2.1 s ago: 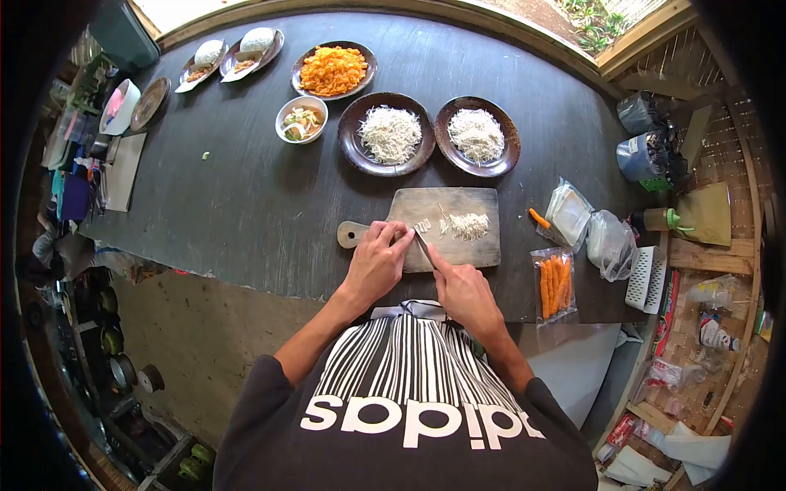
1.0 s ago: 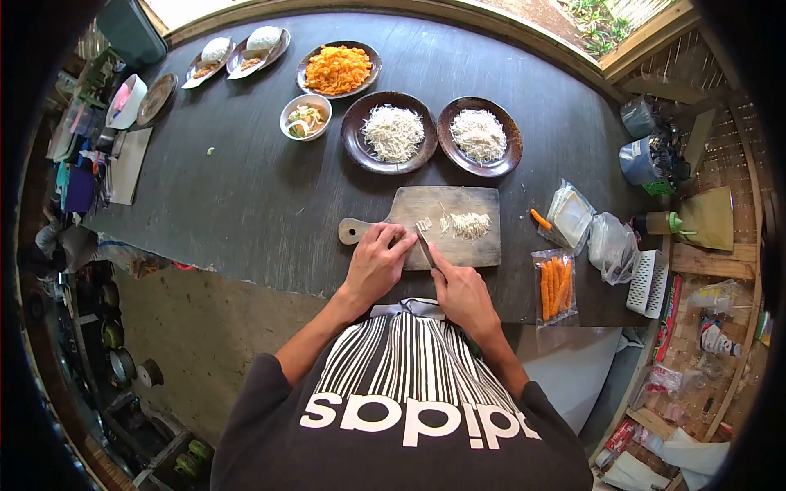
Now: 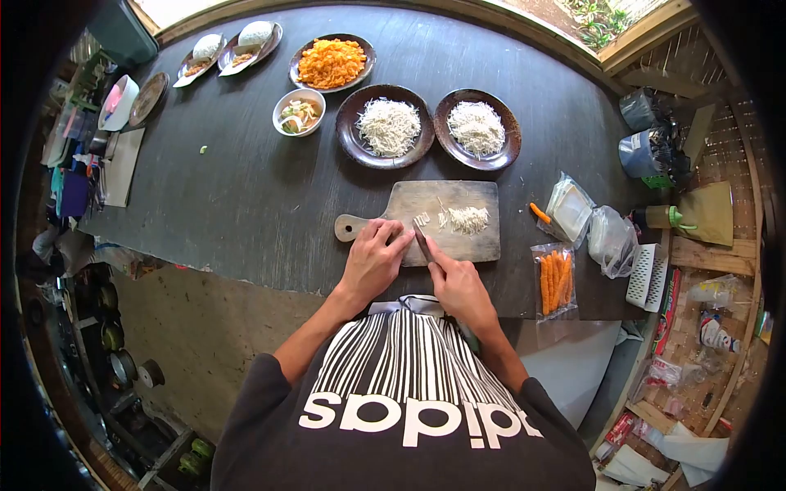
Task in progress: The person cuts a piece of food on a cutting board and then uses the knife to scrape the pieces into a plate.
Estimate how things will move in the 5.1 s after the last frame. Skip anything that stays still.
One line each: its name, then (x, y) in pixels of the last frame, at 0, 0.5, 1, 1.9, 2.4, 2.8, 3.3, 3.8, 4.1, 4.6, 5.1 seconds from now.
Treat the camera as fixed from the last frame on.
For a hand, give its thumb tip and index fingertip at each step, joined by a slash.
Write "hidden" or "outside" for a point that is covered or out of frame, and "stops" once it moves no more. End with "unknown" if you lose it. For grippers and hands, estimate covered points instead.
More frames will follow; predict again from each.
kitchen knife with green handle: (425, 247) (425, 245) (423, 248) (434, 247) (421, 249) (453, 254) (499, 240) (497, 242) (503, 249) (490, 232) (479, 190)
wooden cutting board: (441, 221) (441, 221) (441, 221) (441, 221) (441, 221) (441, 221) (441, 221) (440, 222) (441, 228) (423, 235) (379, 191)
small pile of sliced white food strips: (465, 220) (465, 220) (465, 220) (465, 220) (465, 220) (465, 220) (465, 220) (463, 221) (464, 225) (447, 233) (404, 183)
left hand: (401, 246)/(413, 230) (401, 246)/(411, 230) (400, 246)/(411, 229) (404, 238)/(409, 227) (395, 234)/(398, 220) (378, 240)/(372, 216) (396, 259)/(378, 239) (389, 237)/(375, 236) (394, 239)/(389, 251) (374, 248)/(370, 242) (325, 207)/(328, 205)
right hand: (431, 263)/(429, 235) (434, 265)/(431, 237) (430, 267)/(428, 239) (435, 267)/(440, 239) (430, 275)/(432, 250) (458, 278)/(463, 265) (501, 258)/(502, 257) (502, 254)/(499, 251) (504, 251)/(499, 250) (502, 246)/(499, 246) (504, 203)/(502, 196)

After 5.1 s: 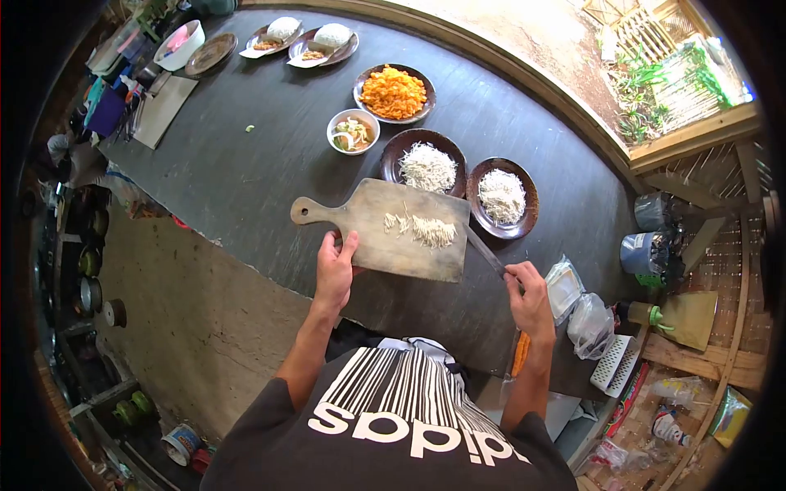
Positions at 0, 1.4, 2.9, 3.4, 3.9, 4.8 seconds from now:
kitchen knife with green handle: (490, 255) (462, 176) (450, 188) (444, 180) (421, 208) (435, 182)
wooden cutting board: (403, 230) (398, 201) stops
small pile of sliced white food strips: (427, 230) (408, 197) (406, 197) (423, 169) hidden hidden
left hand: (352, 228)/(353, 226) (352, 199)/(353, 202) stops
right hand: (508, 272)/(507, 266) (484, 177)/(479, 173) (473, 192)/(469, 186) (465, 188)/(466, 186) (450, 214)/(448, 209) (451, 198)/(454, 196)

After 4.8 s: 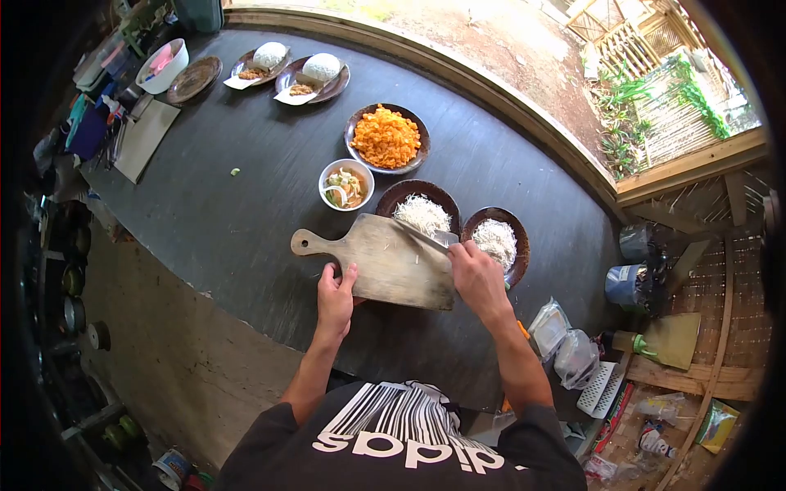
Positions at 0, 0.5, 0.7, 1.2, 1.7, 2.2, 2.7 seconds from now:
kitchen knife with green handle: (431, 241) (429, 240) (416, 254) (444, 283) (451, 244) (444, 225) (443, 232)
right hand: (447, 257)/(450, 255) (448, 256)/(450, 253) (441, 263)/(443, 260) (465, 281)/(463, 276) (469, 249)/(467, 244) (469, 233)/(467, 229) (463, 244)/(462, 238)

